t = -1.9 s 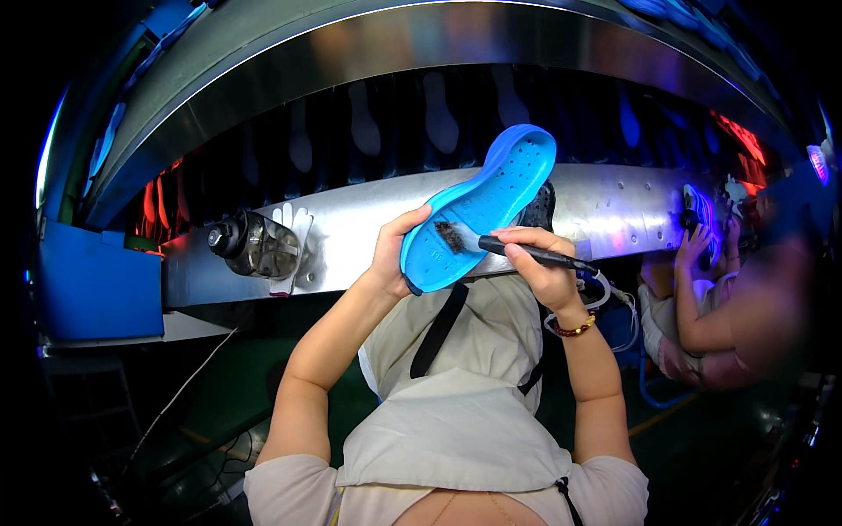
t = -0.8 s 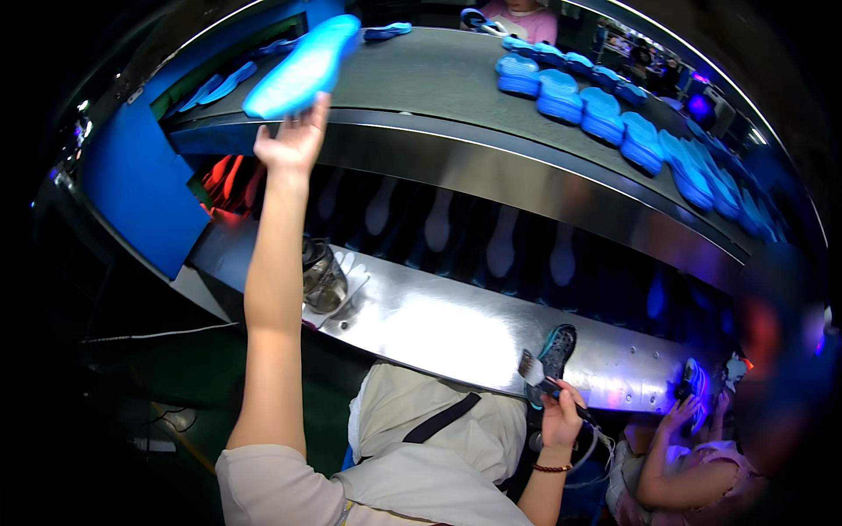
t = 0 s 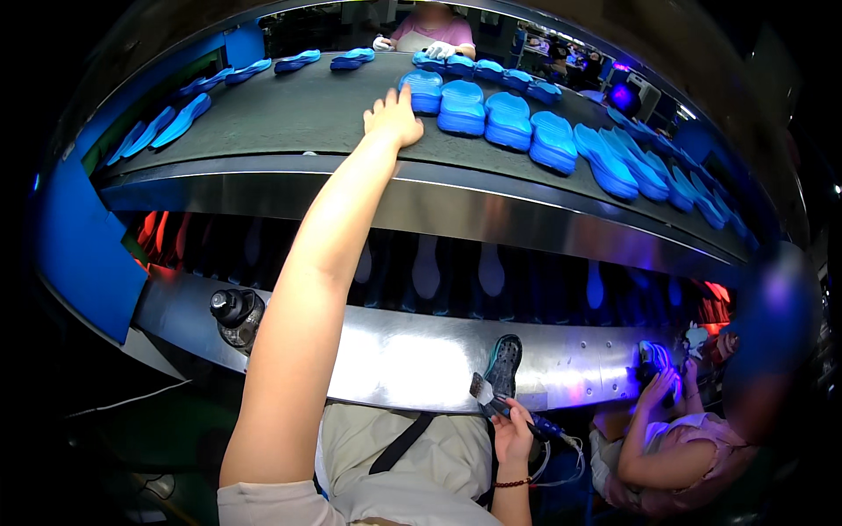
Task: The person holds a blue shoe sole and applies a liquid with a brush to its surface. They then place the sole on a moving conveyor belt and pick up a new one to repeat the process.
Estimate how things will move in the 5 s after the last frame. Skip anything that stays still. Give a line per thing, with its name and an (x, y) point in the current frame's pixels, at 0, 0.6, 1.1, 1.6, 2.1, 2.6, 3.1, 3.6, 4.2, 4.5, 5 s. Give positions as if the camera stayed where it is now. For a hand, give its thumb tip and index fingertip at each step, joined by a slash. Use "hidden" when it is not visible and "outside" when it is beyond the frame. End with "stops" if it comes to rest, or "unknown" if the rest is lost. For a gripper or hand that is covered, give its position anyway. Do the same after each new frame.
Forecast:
black-handled glue brush: (507, 408) (514, 413) (519, 405) (516, 407) (531, 393) (525, 374) (523, 373) (524, 381) stops
blue shoe sole: (421, 91) (410, 133) (386, 282) (407, 388) (429, 376) (389, 390) (389, 395) (389, 394) (384, 397) (389, 397) (394, 397)
left hand: (418, 122)/(405, 87) (416, 142)/(403, 139) (322, 312)/(398, 306) (401, 400)/(420, 394) (386, 342)/(445, 354) (360, 356)/(401, 365) (362, 362)/(399, 372) (367, 363)/(403, 374) (360, 366)/(396, 377) (361, 368)/(397, 378) (369, 366)/(399, 372)
right hand: (516, 411)/(510, 401) (524, 416)/(519, 405) (529, 406)/(522, 396) (526, 409)/(520, 398) (533, 399)/(534, 381) (531, 375)/(526, 365) (526, 371)/(516, 364) (527, 375)/(520, 367) (535, 380)/(529, 372) stops

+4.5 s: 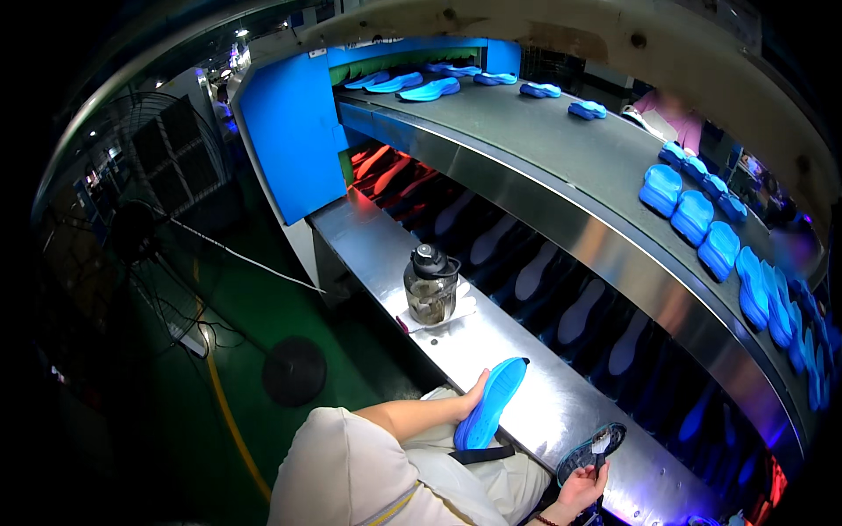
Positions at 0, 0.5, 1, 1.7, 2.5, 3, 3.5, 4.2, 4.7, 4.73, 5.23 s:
black-handled glue brush: (599, 463) (598, 462) (598, 472) (598, 471) (598, 473) (600, 475) (601, 472) (605, 471) (613, 475) stops
blue shoe sole: (492, 405) (496, 408) (497, 408) (497, 406) (509, 418) (495, 409) (478, 425) (485, 431) stops
left hand: (488, 369)/(508, 396) (496, 372)/(512, 393) (495, 371)/(514, 392) (490, 371)/(513, 398) (521, 386)/(521, 398) (508, 374)/(512, 399) (505, 395)/(503, 409) (513, 407)/(502, 414) (497, 448)/(480, 428) (496, 449)/(479, 430) (487, 441)/(483, 418)
right hand: (608, 468)/(608, 460) (607, 466)/(607, 458) (607, 477)/(608, 470) (608, 477)/(608, 468) (608, 479)/(609, 470) (609, 480)/(609, 473) (610, 478)/(611, 469) (614, 478)/(614, 469) (623, 480)/(623, 472) stops

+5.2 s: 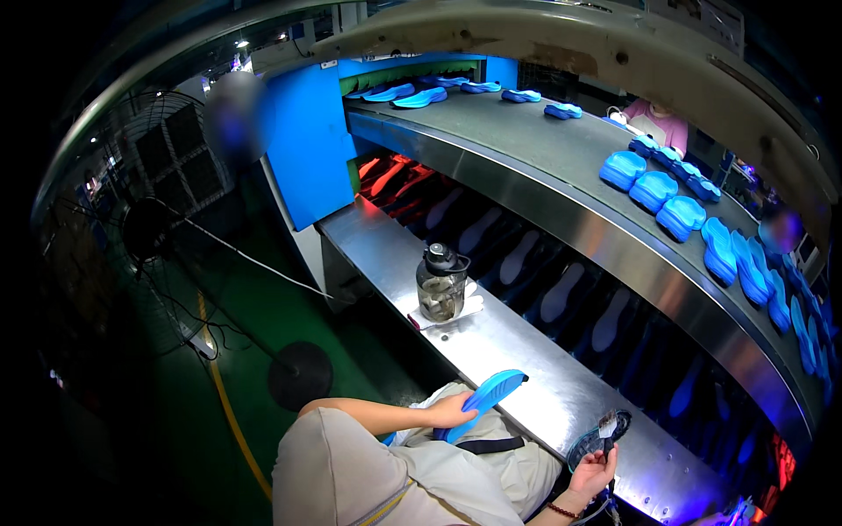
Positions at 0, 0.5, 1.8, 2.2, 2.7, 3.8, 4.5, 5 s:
black-handled glue brush: (608, 447) (608, 447) (610, 431) (619, 412) (581, 404) (598, 429) (586, 453) (600, 435)
blue shoe sole: (482, 404) (478, 403) (584, 401) (576, 407) (564, 388) (573, 376) (565, 340) (575, 335)
left hand: (477, 414)/(474, 395) (476, 402)/(474, 395) (569, 354)/(600, 392) (564, 362)/(598, 406) (546, 351)/(575, 372) (550, 333)/(592, 365) (530, 301)/(591, 320) (541, 293)/(595, 315)
right hand: (616, 452)/(617, 444) (617, 453)/(618, 444) (606, 433)/(612, 420) (622, 410)/(624, 400) (575, 397)/(583, 389) (584, 424)/(586, 412) (570, 450)/(577, 436) (580, 442)/(587, 428)

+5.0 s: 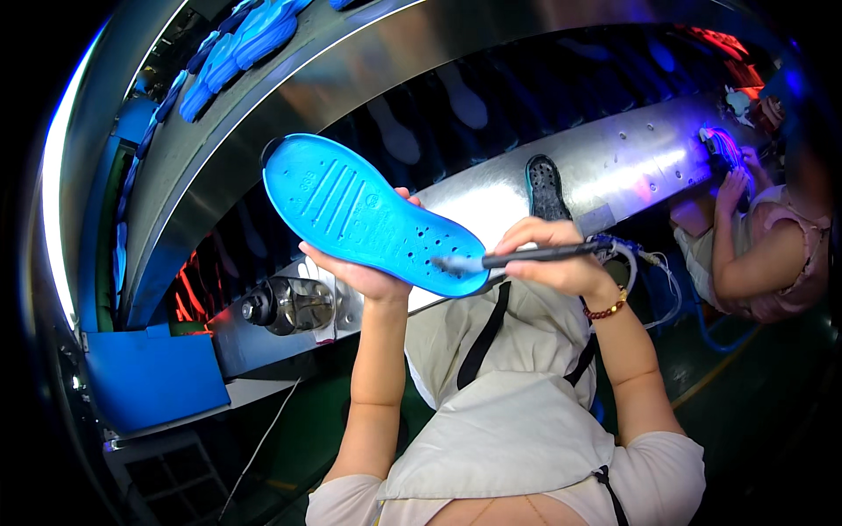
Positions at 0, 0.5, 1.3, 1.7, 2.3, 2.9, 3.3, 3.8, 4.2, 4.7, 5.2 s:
black-handled glue brush: (520, 258) (506, 257) (561, 306) (556, 259) (528, 245) (538, 315) (540, 278) (505, 291) (504, 312) (508, 363) (545, 316)
blue shoe sole: (371, 220) (417, 169) (488, 270) (464, 254) (469, 264) (419, 248) (406, 238) (424, 185) (428, 174) (447, 184) (491, 274)
left hand: (296, 253)/(361, 179) (362, 239)/(427, 189) (436, 263)/(468, 260) (381, 249)/(421, 247) (401, 232)/(469, 215) (341, 237)/(399, 194) (324, 225)/(384, 179) (371, 231)/(425, 193) (373, 217)/(422, 188) (377, 204)/(440, 188) (453, 251)/(476, 257)
right hand: (511, 287)/(499, 270) (507, 271)/(491, 255) (549, 320)/(529, 312) (545, 284)/(530, 269) (510, 261)/(501, 247) (517, 322)/(504, 308) (534, 300)/(519, 283) (491, 308)/(482, 289) (497, 312)/(481, 295) (492, 361)/(476, 352) (545, 314)/(525, 315)

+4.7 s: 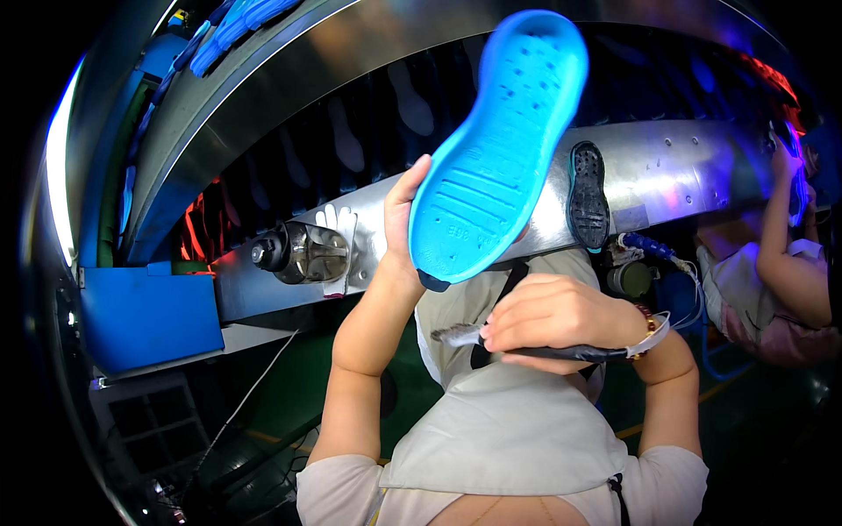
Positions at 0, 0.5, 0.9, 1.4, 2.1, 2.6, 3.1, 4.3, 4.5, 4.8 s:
black-handled glue brush: (533, 348) (572, 305) (586, 261) (575, 184) (630, 193) (626, 211) (637, 224) (636, 219) (598, 209) (576, 165)
blue shoe sole: (497, 151) (524, 252) (498, 222) (499, 202) (149, 156) (126, 175) stops
blue shoe sole: hidden hidden hidden (215, 36) (215, 36) (215, 36) outside (452, 212) (516, 224) (527, 228)
left hand: (419, 159)/(487, 154) (492, 222)/(510, 231) (452, 208)/(488, 215) (453, 206)/(492, 195) (138, 239)/(143, 183) (231, 37)/(208, 43) outside (435, 232)/(479, 203) (448, 209)/(530, 198) (462, 206)/(550, 199)
right hand: (516, 343)/(504, 332) (571, 304)/(553, 301) (581, 277)/(564, 262) (571, 176)/(563, 172) (647, 188)/(627, 176) (636, 206)/(622, 197) (648, 218)/(636, 211) (638, 222)/(631, 202) (599, 212)/(589, 195) (573, 166)/(565, 152)

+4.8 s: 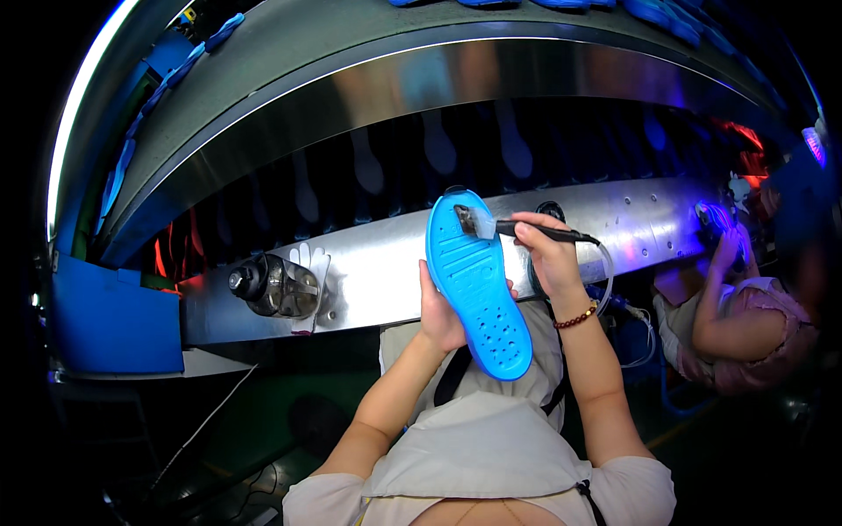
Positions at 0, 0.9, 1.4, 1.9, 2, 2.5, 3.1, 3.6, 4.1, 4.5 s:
black-handled glue brush: (522, 229) (514, 311) (534, 328) (527, 318) (537, 321) (528, 319) (553, 323) (555, 334) (515, 374) (535, 349)
blue shoe sole: (476, 284) (456, 279) (411, 245) (401, 230) (399, 231) (503, 238) (487, 302) (443, 283) (434, 272) (412, 263)
left hand: (420, 262)/(498, 258) (390, 256)/(459, 238) (344, 252)/(439, 216) (327, 235)/(419, 196) (324, 233)/(420, 195) (431, 252)/(474, 240) (447, 288)/(472, 290) (357, 242)/(414, 248) (372, 236)/(442, 221) (338, 235)/(419, 207)
right hand: (519, 230)/(513, 218) (501, 314)/(488, 295) (514, 337)/(504, 322) (520, 331)/(511, 314) (526, 329)/(516, 313) (520, 341)/(509, 320) (544, 342)/(530, 331) (548, 346)/(540, 328) (502, 361)/(497, 353) (514, 351)/(506, 334)

